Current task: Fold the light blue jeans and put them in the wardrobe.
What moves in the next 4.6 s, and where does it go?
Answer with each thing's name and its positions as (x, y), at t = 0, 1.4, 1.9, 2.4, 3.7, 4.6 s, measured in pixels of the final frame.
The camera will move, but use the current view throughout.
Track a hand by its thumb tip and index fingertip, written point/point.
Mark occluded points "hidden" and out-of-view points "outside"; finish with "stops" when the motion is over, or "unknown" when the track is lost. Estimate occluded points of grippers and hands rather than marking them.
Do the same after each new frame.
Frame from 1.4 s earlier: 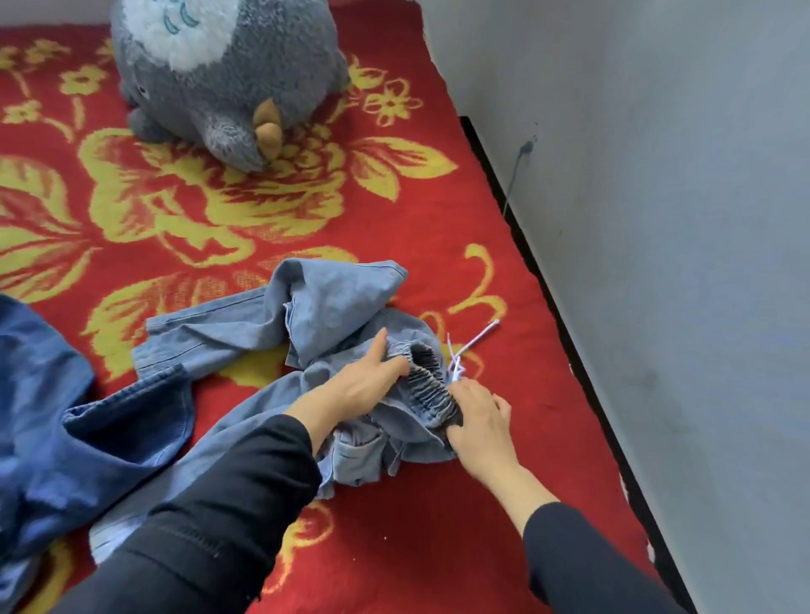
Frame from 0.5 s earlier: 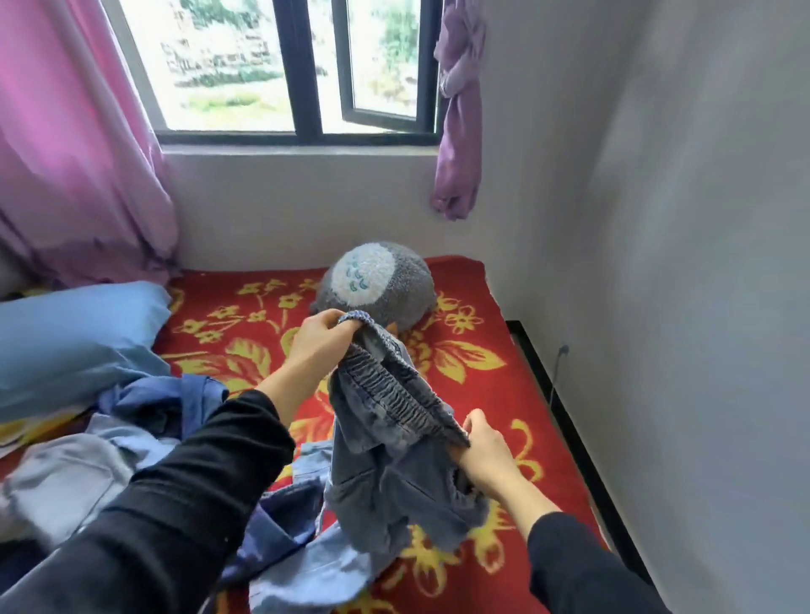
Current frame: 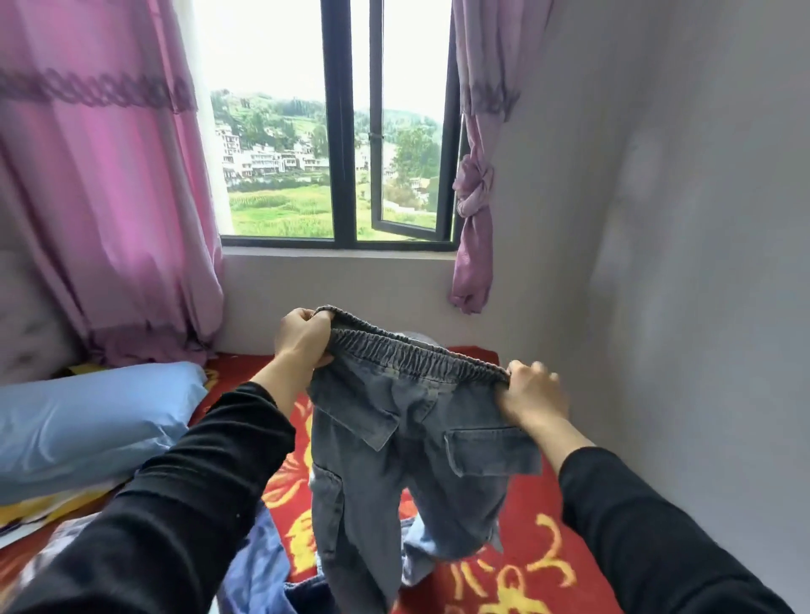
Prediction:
light blue cargo jeans with drawstring: (405, 443) (380, 395) (391, 489) (395, 586) outside (408, 601)
left hand: (329, 312)/(328, 319) (346, 291)/(352, 293) (318, 511)/(330, 491) outside (359, 570)/(358, 557) (361, 534)/(356, 549)
right hand: (516, 386)/(513, 381) (475, 305)/(466, 303) (466, 489)/(461, 471) outside (453, 573)/(455, 554) (408, 562)/(411, 566)

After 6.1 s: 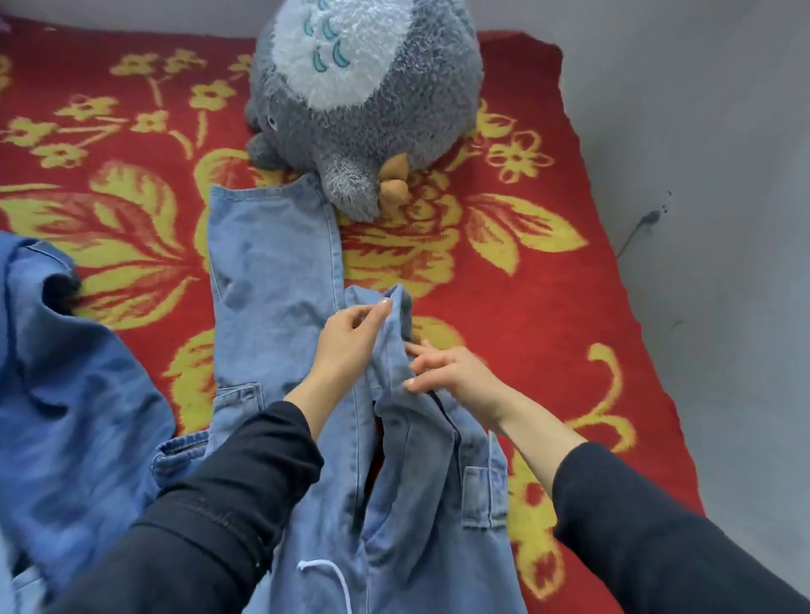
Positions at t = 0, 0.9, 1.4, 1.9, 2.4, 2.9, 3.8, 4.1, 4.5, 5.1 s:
light blue cargo jeans with drawstring: (354, 443) (359, 415) (364, 408) (375, 445) (380, 496) (384, 507) (304, 508) (308, 514) (304, 606) (324, 587)
left hand: (390, 297)/(390, 322) (377, 266)/(379, 262) (309, 316)/(310, 298) (379, 495)/(373, 438) (510, 572)/(510, 545) (507, 564)/(498, 594) outside outside outside (252, 604)/(263, 584)
right hand: (406, 389)/(402, 386) (471, 231)/(457, 238) (469, 294)/(463, 264) (505, 437)/(513, 434) outside outside outside outside outside (363, 543)/(380, 511)

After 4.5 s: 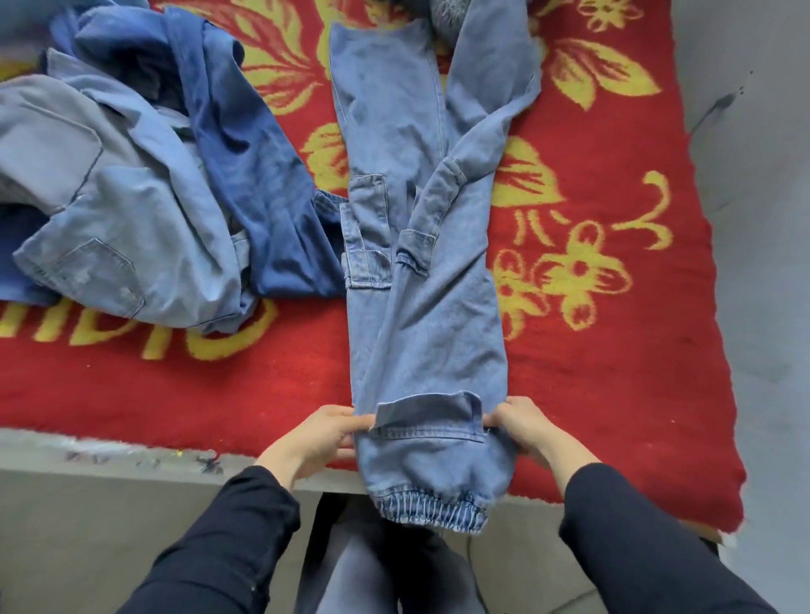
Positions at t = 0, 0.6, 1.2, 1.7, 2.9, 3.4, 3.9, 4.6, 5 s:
light blue cargo jeans with drawstring: (424, 266) (432, 271) (437, 220) (407, 185) (394, 174) (401, 217) (413, 284) (435, 360) (433, 311)
left hand: (381, 421)/(385, 430) (385, 270)/(388, 269) (433, 222)/(429, 229) (365, 187)/(359, 198) (342, 143)/(345, 143) (361, 183)/(330, 149) (391, 348)/(364, 345) (415, 534)/(403, 553) (382, 408)/(384, 379)
right hand: (487, 424)/(495, 418) (461, 245)/(471, 238) (464, 171)/(470, 183) (416, 133)/(414, 143) (378, 95)/(377, 90) (430, 229)/(450, 206) (461, 349)/(481, 356) (513, 518)/(517, 520) (545, 380)/(530, 358)

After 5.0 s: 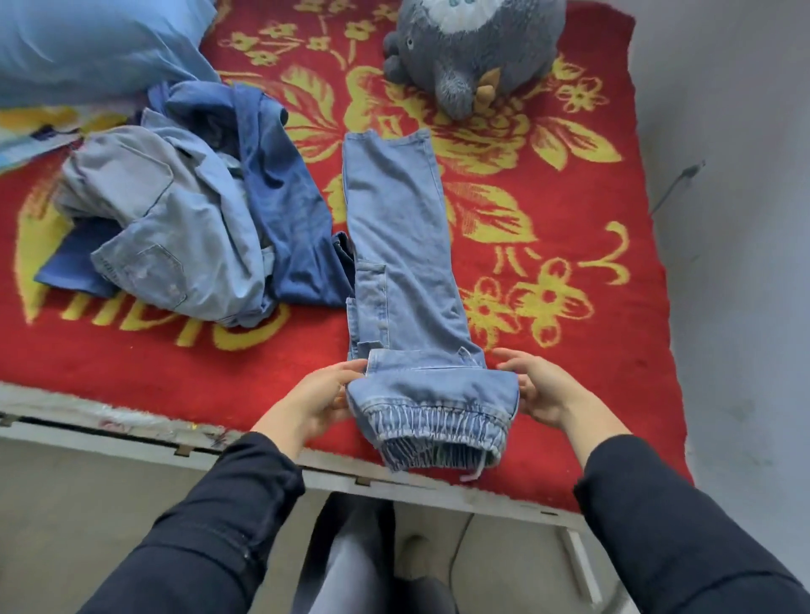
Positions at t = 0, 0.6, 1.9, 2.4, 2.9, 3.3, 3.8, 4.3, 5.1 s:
light blue cargo jeans with drawstring: (411, 310) (398, 227) (399, 218) (435, 318) (454, 332) (445, 312) (444, 318) (444, 331) (347, 442)
left hand: (364, 382)/(370, 364) (343, 180)/(343, 176) (390, 297)/(394, 254) (417, 395)/(413, 392) (422, 343)/(421, 317) (410, 257)/(408, 244) (419, 279)/(400, 276) (414, 313)/(396, 304) (297, 459)/(276, 443)
right hand: (499, 372)/(490, 356) (449, 162)/(446, 164) (447, 278)/(431, 260) (495, 396)/(498, 398) (484, 322)/(488, 329) (472, 263)/(481, 265) (453, 279)/(454, 277) (458, 293)/(459, 299) (327, 411)/(357, 376)

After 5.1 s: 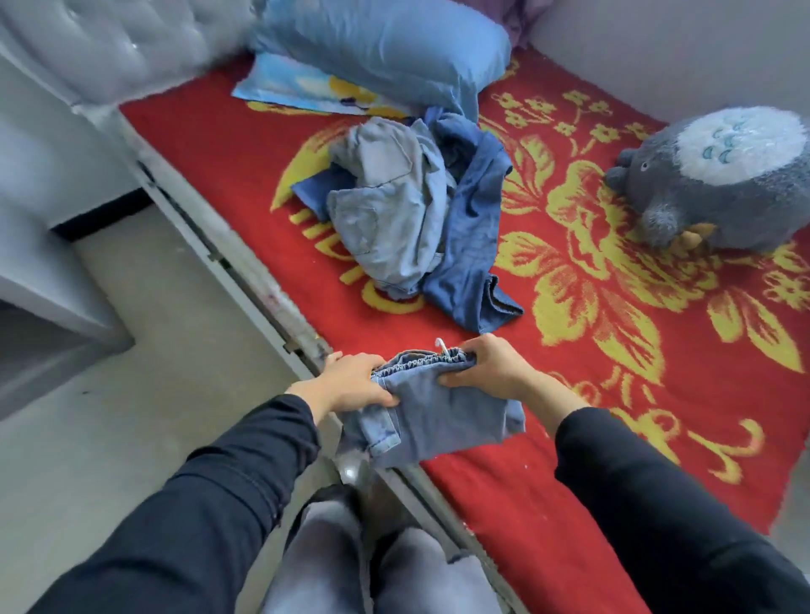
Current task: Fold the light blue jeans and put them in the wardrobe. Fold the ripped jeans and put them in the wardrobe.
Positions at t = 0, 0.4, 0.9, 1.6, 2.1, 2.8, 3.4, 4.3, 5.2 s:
light blue cargo jeans with drawstring: (437, 411) (66, 421) outside outside outside outside outside outside outside
left hand: (400, 397)/(390, 378) (99, 413)/(89, 383) outside outside outside outside outside outside outside
right hand: (439, 382)/(473, 375) (137, 384)/(171, 357) outside outside outside outside outside outside outside

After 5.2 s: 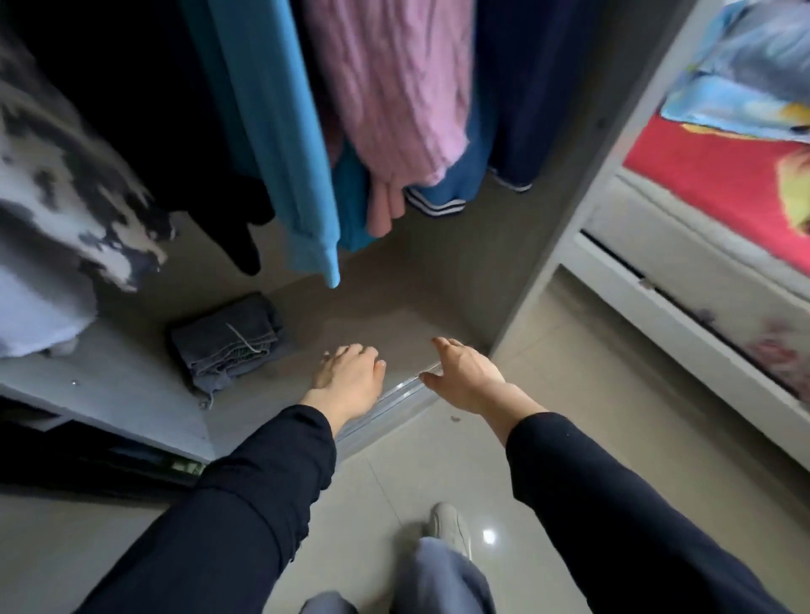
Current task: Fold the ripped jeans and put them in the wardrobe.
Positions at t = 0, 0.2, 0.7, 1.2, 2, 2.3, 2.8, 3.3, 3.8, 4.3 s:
left hand: (380, 356)/(375, 355) (508, 345)/(492, 346) outside outside outside outside outside outside outside outside
right hand: (420, 370)/(433, 337) (583, 363)/(589, 330) outside outside outside outside outside outside outside unknown

